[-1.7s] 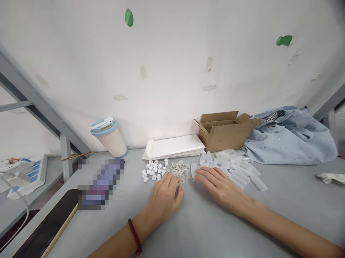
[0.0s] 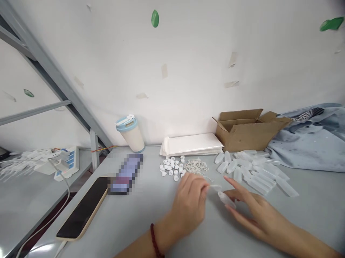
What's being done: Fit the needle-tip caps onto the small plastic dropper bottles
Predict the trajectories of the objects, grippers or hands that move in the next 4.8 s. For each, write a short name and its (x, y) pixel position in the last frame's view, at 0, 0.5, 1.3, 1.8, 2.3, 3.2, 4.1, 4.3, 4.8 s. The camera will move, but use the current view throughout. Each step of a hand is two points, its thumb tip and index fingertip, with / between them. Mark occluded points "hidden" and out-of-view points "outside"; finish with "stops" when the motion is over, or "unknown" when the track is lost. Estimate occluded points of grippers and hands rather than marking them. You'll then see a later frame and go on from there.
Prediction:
small translucent dropper bottle: (227, 200) (225, 199) (227, 207) (230, 209) (229, 210) (233, 214) (229, 209) (230, 213) (223, 206)
thin white tethered needle cap: (214, 186) (218, 198) (214, 205) (216, 204) (214, 204) (212, 202) (212, 205) (214, 207) (211, 196)
left hand: (202, 187)/(209, 190) (215, 201)/(219, 199) (215, 206)/(220, 201) (216, 204)/(220, 199) (226, 210)/(216, 211) (214, 207)/(220, 209) (215, 207)/(218, 205) (218, 213)/(222, 213) (207, 198)/(210, 183)
right hand: (230, 203)/(223, 176) (234, 206)/(218, 191) (230, 214)/(215, 191) (231, 216)/(213, 197) (233, 215)/(213, 201) (232, 211)/(214, 200) (230, 218)/(221, 206) (228, 223)/(218, 206) (225, 215)/(214, 199)

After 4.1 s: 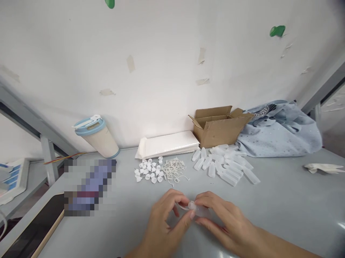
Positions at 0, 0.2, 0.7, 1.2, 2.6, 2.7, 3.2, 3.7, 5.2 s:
small translucent dropper bottle: (199, 210) (201, 214) (194, 208) (196, 210) (132, 218) stops
small translucent dropper bottle: (199, 164) (199, 164) (199, 164) (199, 164) (199, 164) (199, 164) (199, 164) (199, 164) (197, 193)
thin white tethered needle cap: (185, 208) (186, 210) (183, 198) (188, 183) (142, 192) stops
left hand: (188, 209)/(191, 206) (191, 215)/(195, 214) (181, 201)/(183, 184) (196, 213)/(196, 199) (125, 225)/(139, 202) (125, 225)/(139, 201) (144, 200)/(149, 182) (162, 180)/(171, 174) (180, 200)/(184, 188)
right hand: (202, 218)/(192, 207) (200, 223)/(190, 209) (197, 216)/(188, 200) (193, 207)/(189, 197) (192, 208)/(192, 215) (193, 208)/(192, 216) (199, 195)/(196, 201) (210, 172)/(201, 165) (204, 200)/(199, 196)

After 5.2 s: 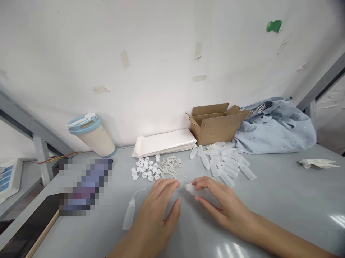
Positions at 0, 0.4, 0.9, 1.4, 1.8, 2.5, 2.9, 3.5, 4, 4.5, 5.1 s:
small translucent dropper bottle: (194, 190) (196, 188) (195, 195) (197, 206) (196, 206) (194, 209) (195, 208) (141, 210) (134, 216) stops
thin white tethered needle cap: hidden (183, 181) (184, 186) (184, 191) (185, 193) (181, 185) (187, 178) (147, 188) (145, 189) hidden hidden
left hand: (176, 197)/(181, 185) (176, 198)/(186, 198) (179, 202)/(187, 193) (183, 202)/(189, 202) (186, 205)/(188, 203) (183, 202)/(188, 192) (196, 218)/(196, 198) (134, 218)/(148, 203) (122, 229)/(140, 214) (146, 214)/(152, 202) (163, 194)/(175, 183)
right hand: (201, 197)/(195, 193) (201, 196)/(190, 179) (199, 204)/(188, 188) (197, 214)/(189, 201) (196, 215)/(192, 205) (197, 216)/(188, 200) (191, 207)/(190, 196) (195, 192)/(194, 192) (194, 195)/(194, 195) (197, 188)/(196, 189) (206, 171)/(201, 164)

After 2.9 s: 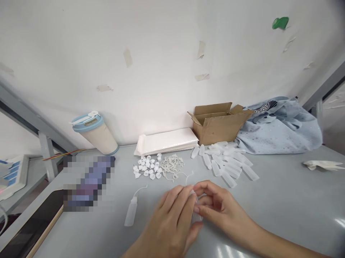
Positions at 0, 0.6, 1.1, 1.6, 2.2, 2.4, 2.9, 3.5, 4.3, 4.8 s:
small translucent dropper bottle: (196, 206) (143, 207) (136, 213) stops
small translucent dropper bottle: (207, 162) (207, 162) (207, 162) (207, 162) (207, 162) (205, 165) (202, 166) (203, 166) (192, 199) (194, 205)
thin white tethered needle cap: (188, 177) (149, 186) (147, 187) hidden hidden hidden hidden hidden (144, 190) (144, 190)
thin white tethered needle cap: hidden hidden hidden hidden hidden hidden (163, 183) (164, 186) (180, 197) (183, 185)
thin white tethered needle cap: hidden hidden hidden hidden hidden hidden (170, 191) (169, 182) stops
left hand: (197, 217)/(198, 197) (136, 216)/(149, 201) (124, 225)/(141, 211) (148, 211)/(153, 200) (164, 193)/(176, 182) (160, 192)/(178, 181) (165, 183)/(169, 185) (167, 186)/(171, 187) (181, 200)/(187, 202) (182, 206)/(195, 195)
right hand: (192, 206)/(191, 195) (196, 191)/(195, 191) (195, 194)/(195, 194) (198, 187)/(197, 188) (207, 171)/(202, 163) (211, 170)/(201, 169) (214, 170)/(198, 168) (214, 171)/(199, 170) (197, 202)/(189, 193) (196, 201)/(186, 191)

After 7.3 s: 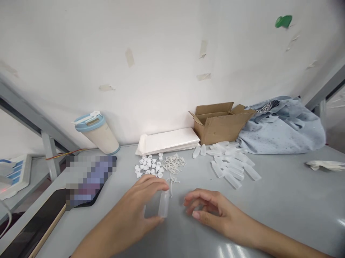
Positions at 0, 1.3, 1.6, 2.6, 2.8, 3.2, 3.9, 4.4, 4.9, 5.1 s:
small translucent dropper bottle: (164, 204) (147, 215) (148, 217) (149, 223) stops
small translucent dropper bottle: (217, 169) (217, 169) (217, 169) (214, 167) (204, 173) (196, 192) (195, 205) (196, 210) (197, 204) (197, 208)
thin white tethered needle cap: (172, 182) (155, 188) hidden hidden hidden hidden (153, 189) stops
thin white tethered needle cap: (171, 190) (171, 190) (171, 190) (177, 185) (178, 187) (181, 187) (180, 201) (178, 208) (181, 187) (185, 188)
left hand: (156, 209)/(170, 190) (131, 229)/(153, 211) (167, 219)/(172, 193) (172, 186)/(172, 189) (172, 185)/(173, 185) (173, 186)/(173, 186) (185, 205)/(187, 205) (189, 204)/(187, 212) (187, 209)/(191, 201) (185, 208)/(196, 205)
right hand: (191, 213)/(183, 205) (192, 206)/(186, 201) (195, 199)/(189, 193) (217, 169)/(217, 173) (210, 176)/(207, 175) (201, 198)/(192, 191) (202, 211)/(190, 202) (198, 215)/(188, 204) (198, 211)/(185, 193) (199, 205)/(185, 196)

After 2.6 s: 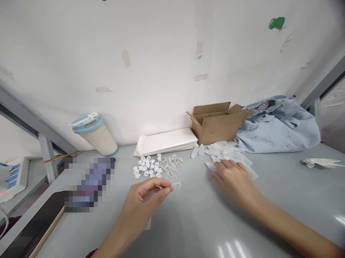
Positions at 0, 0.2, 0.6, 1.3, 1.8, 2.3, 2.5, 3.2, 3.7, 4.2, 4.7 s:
small translucent dropper bottle: (212, 167) (202, 173) (193, 192) (193, 204) (193, 210) (195, 203) (195, 207) (187, 214) (157, 213) (154, 215) (158, 210)
thin white tethered needle cap: (175, 185) (177, 187) (179, 187) (178, 201) (176, 208) (180, 187) (183, 187) (181, 179) (162, 184) (159, 186) (158, 187)
left hand: (170, 187)/(170, 189) (170, 185)/(171, 185) (171, 186)/(171, 186) (183, 205)/(185, 204) (187, 204)/(186, 212) (185, 209)/(189, 201) (182, 208)/(194, 204) (185, 217)/(194, 200) (149, 224)/(165, 207) (141, 227)/(161, 212) (160, 211)/(165, 198)
right hand: (215, 169)/(216, 172) (208, 175)/(205, 174) (199, 198)/(190, 190) (200, 210)/(188, 202) (196, 214)/(186, 204) (195, 210)/(183, 193) (197, 205)/(183, 196) (193, 213)/(175, 205) (192, 209)/(182, 198) (192, 208)/(182, 198) (199, 193)/(190, 185)

